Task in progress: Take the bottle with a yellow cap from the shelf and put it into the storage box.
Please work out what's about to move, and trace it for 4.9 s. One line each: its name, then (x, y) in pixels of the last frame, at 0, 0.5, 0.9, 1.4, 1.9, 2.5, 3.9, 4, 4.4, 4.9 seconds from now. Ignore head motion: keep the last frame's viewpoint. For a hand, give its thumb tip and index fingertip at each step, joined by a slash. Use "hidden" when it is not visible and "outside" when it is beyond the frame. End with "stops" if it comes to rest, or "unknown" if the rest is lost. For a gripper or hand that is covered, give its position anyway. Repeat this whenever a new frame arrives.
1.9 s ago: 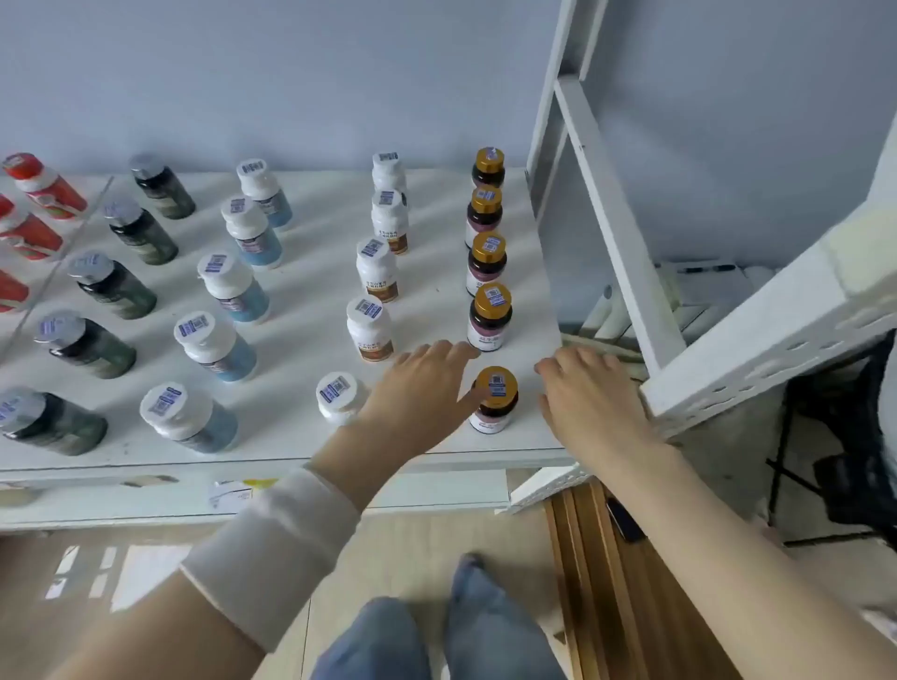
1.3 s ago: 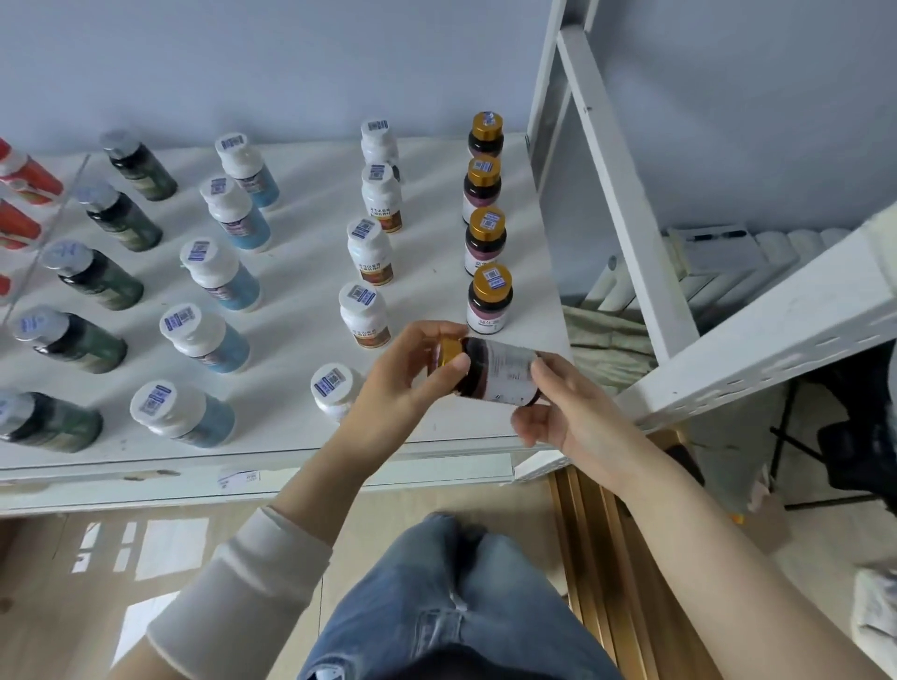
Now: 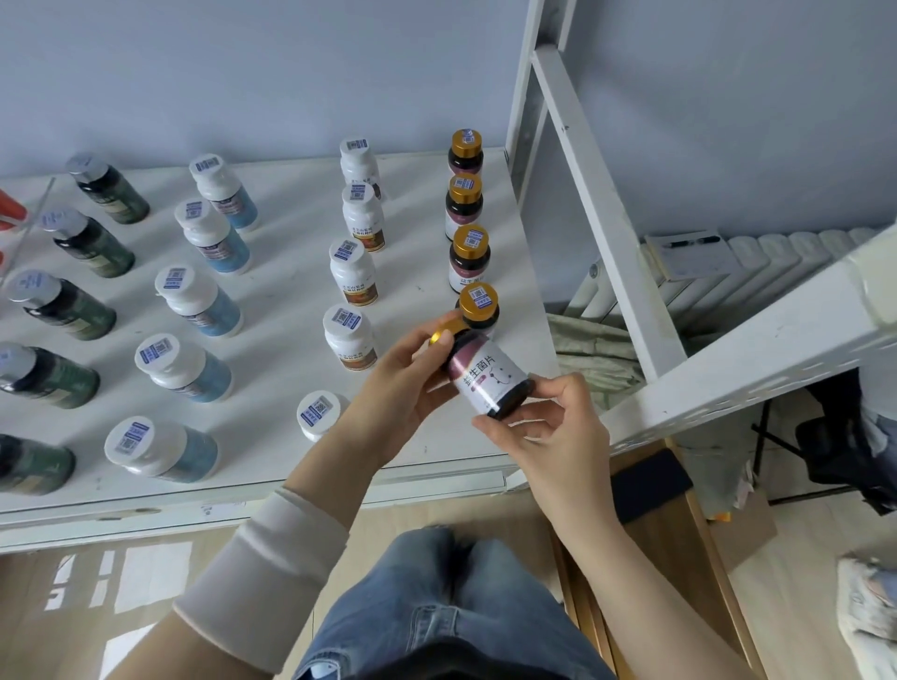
dark bottle with yellow cap: (481, 369) (487, 400) stops
dark bottle with yellow cap: (478, 306) (478, 306) (478, 306) (464, 295) (472, 273) (475, 257) (473, 283) stops
dark bottle with yellow cap: (469, 255) (469, 255) (469, 255) (469, 255) (469, 255) (469, 255) (469, 255) (468, 250) (473, 212) (464, 216)
left hand: (453, 336)/(473, 317) (496, 411)/(506, 361) (502, 384)/(494, 324) (462, 287)/(448, 259) (439, 256)/(445, 239) (430, 242)/(441, 215) (482, 235)/(474, 191) (483, 241)/(474, 199) (442, 170)/(442, 151) (426, 171)/(433, 152)
right hand: (471, 425)/(523, 385) (541, 392)/(540, 344) (546, 358)/(540, 321) (504, 295)/(517, 276) (492, 292)/(505, 256) (486, 289)/(517, 239) (524, 284)/(525, 239) (515, 273)/(518, 232) (496, 180)/(495, 182) (469, 208)/(486, 186)

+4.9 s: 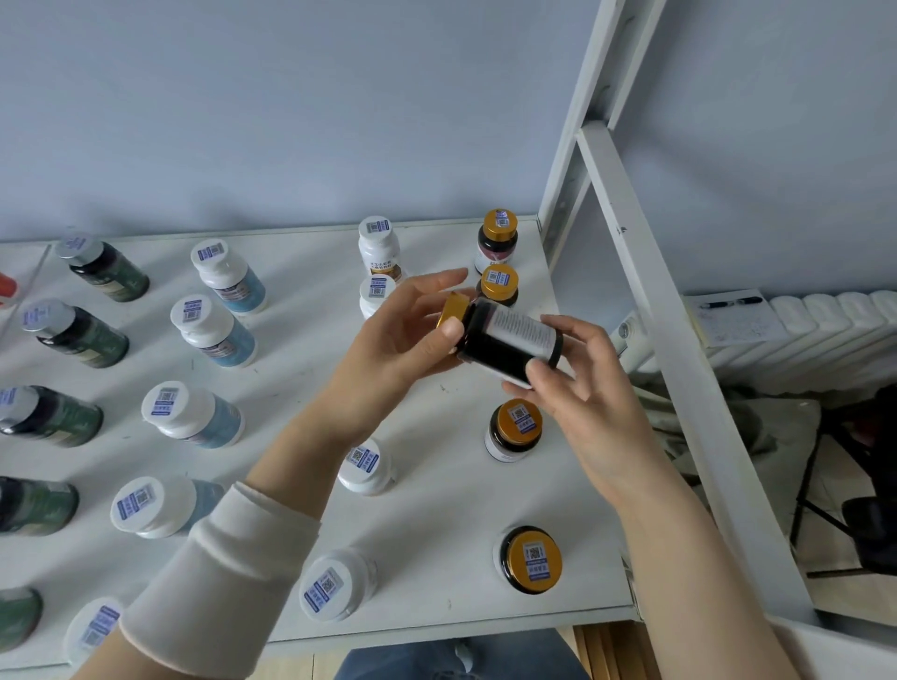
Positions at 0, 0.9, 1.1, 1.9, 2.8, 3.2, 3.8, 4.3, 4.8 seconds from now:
dark bottle with yellow cap: (502, 338) (509, 319) (503, 336) (497, 356) stops
dark bottle with yellow cap: (498, 285) (498, 285) (498, 285) (498, 285) (478, 273) (489, 296) (484, 313) (490, 260) (494, 292)
left hand: (466, 321)/(473, 286) (488, 288)/(496, 256) (513, 335)/(524, 286) (509, 289)/(507, 251) (465, 259)/(457, 235) (450, 278)/(454, 252) (445, 265)/(469, 257) (498, 258)/(506, 212) (504, 296)/(518, 259)
right hand: (516, 363)/(535, 324) (514, 384)/(556, 334) (560, 387)/(577, 340) (554, 352)/(559, 307) (494, 294)/(517, 245) (506, 331)/(531, 278) (477, 367)/(527, 307) (534, 332)/(557, 279) (540, 324)/(550, 271)

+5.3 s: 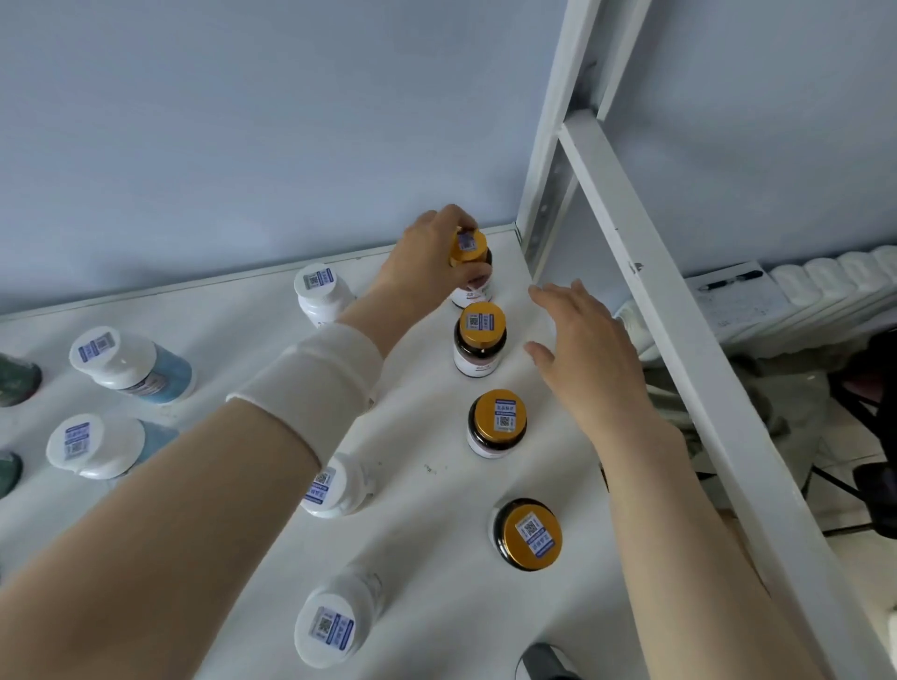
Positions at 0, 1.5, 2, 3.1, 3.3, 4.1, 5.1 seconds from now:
dark bottle with yellow cap: (469, 265) outside hidden hidden hidden outside hidden
left hand: (483, 262)/(468, 224) outside/(411, 589) unknown
right hand: (526, 333)/(531, 275) (446, 602)/(535, 569) outside outside unknown

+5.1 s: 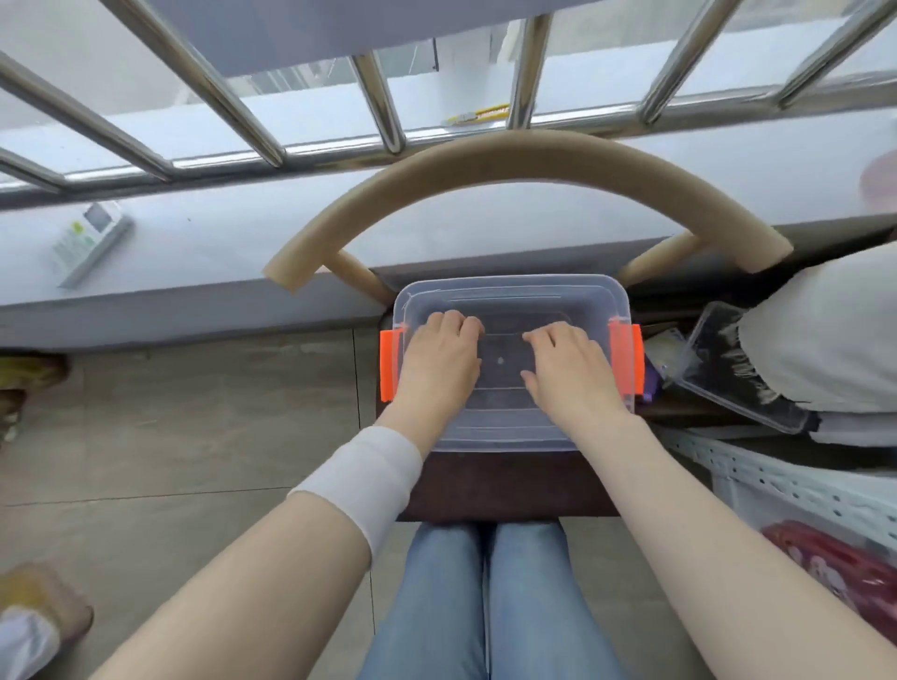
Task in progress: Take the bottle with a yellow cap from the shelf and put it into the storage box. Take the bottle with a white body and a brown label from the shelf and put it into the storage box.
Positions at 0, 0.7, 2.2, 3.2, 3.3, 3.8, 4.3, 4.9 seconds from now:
left hand: (467, 368)/(468, 342) outside unknown
right hand: (522, 362)/(526, 325) outside unknown

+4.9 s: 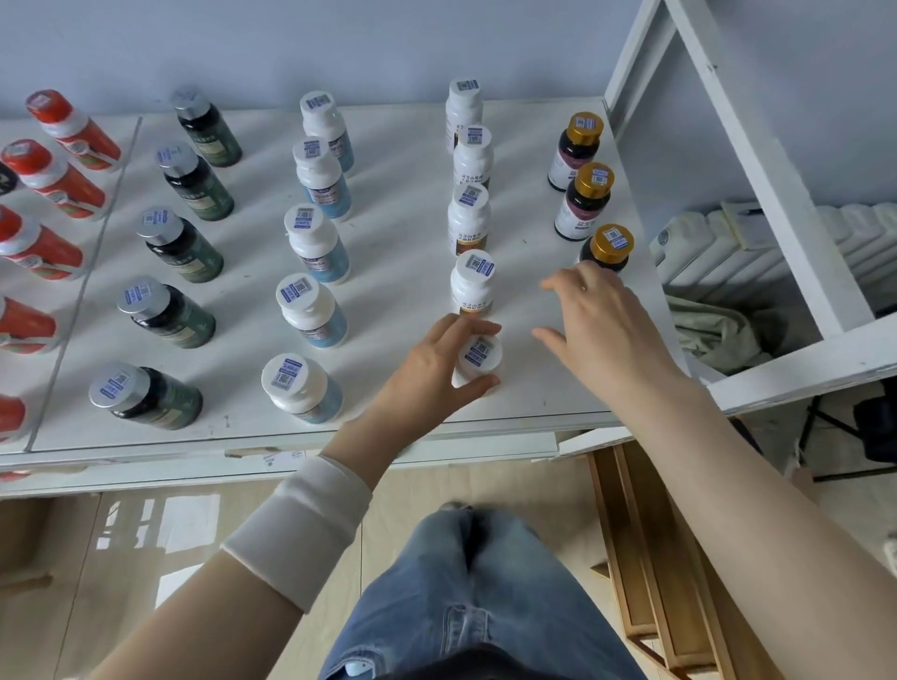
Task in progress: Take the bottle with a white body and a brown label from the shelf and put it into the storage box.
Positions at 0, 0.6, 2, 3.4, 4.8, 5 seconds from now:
white bottle with brown label: (472, 283) (484, 254) (484, 209) (478, 278) stops
white bottle with brown label: (468, 217) (468, 217) hidden (477, 183) (471, 177) (471, 169)
left hand: (497, 381)/(494, 328) (480, 245)/(471, 215) (463, 156)/(470, 152) (478, 164)/(461, 148) (419, 158)/(459, 175) (438, 139)/(458, 146)
right hand: (531, 322)/(545, 270) (515, 252)/(519, 227) (490, 263)/(531, 198) (509, 163)/(515, 141) (464, 198)/(490, 126) (478, 217)/(500, 144)

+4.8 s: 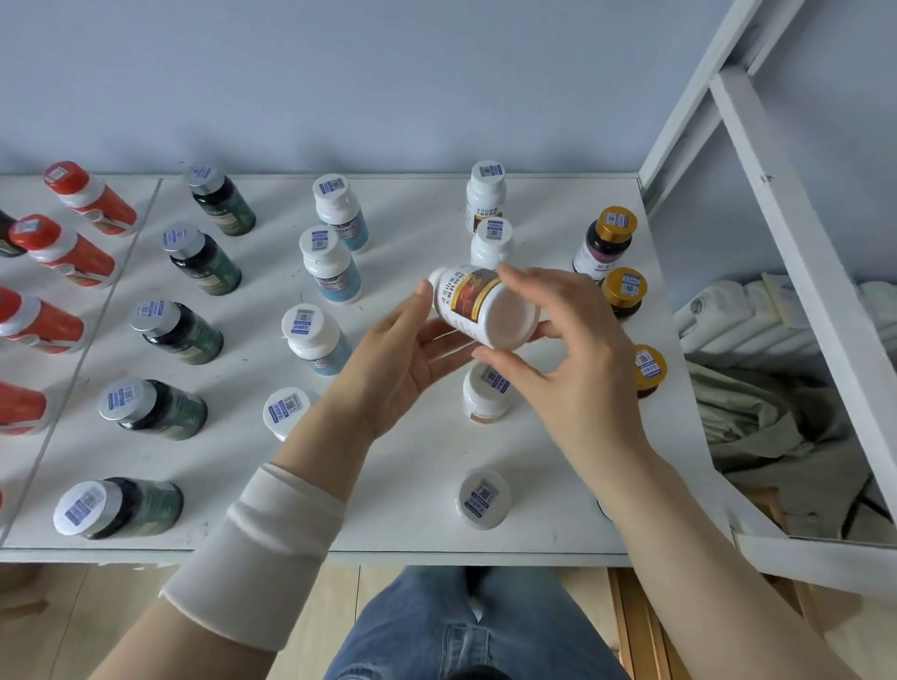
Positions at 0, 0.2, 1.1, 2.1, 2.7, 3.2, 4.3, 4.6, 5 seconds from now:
white bottle with brown label: (492, 243) (492, 243) (492, 243) (508, 198) (499, 221) (510, 210) (496, 248) (499, 238) (499, 238)
white bottle with brown label: (486, 192) (486, 192) (486, 192) (486, 192) (486, 192) (486, 192) (486, 192) (486, 192) (508, 164)
left hand: (428, 280)/(472, 291) (450, 261)/(473, 266) (502, 329)/(509, 283) (489, 195)/(484, 186) (482, 207)/(479, 187) (459, 196)/(489, 189) (506, 265)/(509, 225) (500, 196)/(484, 149) (489, 150)/(480, 118)
right hand: (473, 340)/(507, 265) (489, 350)/(517, 284) (531, 303)/(535, 258) (515, 219)/(523, 181) (521, 264)/(537, 204) (500, 234)/(538, 186) (532, 228)/(540, 195) (534, 210)/(543, 177) (539, 148)/(526, 151)

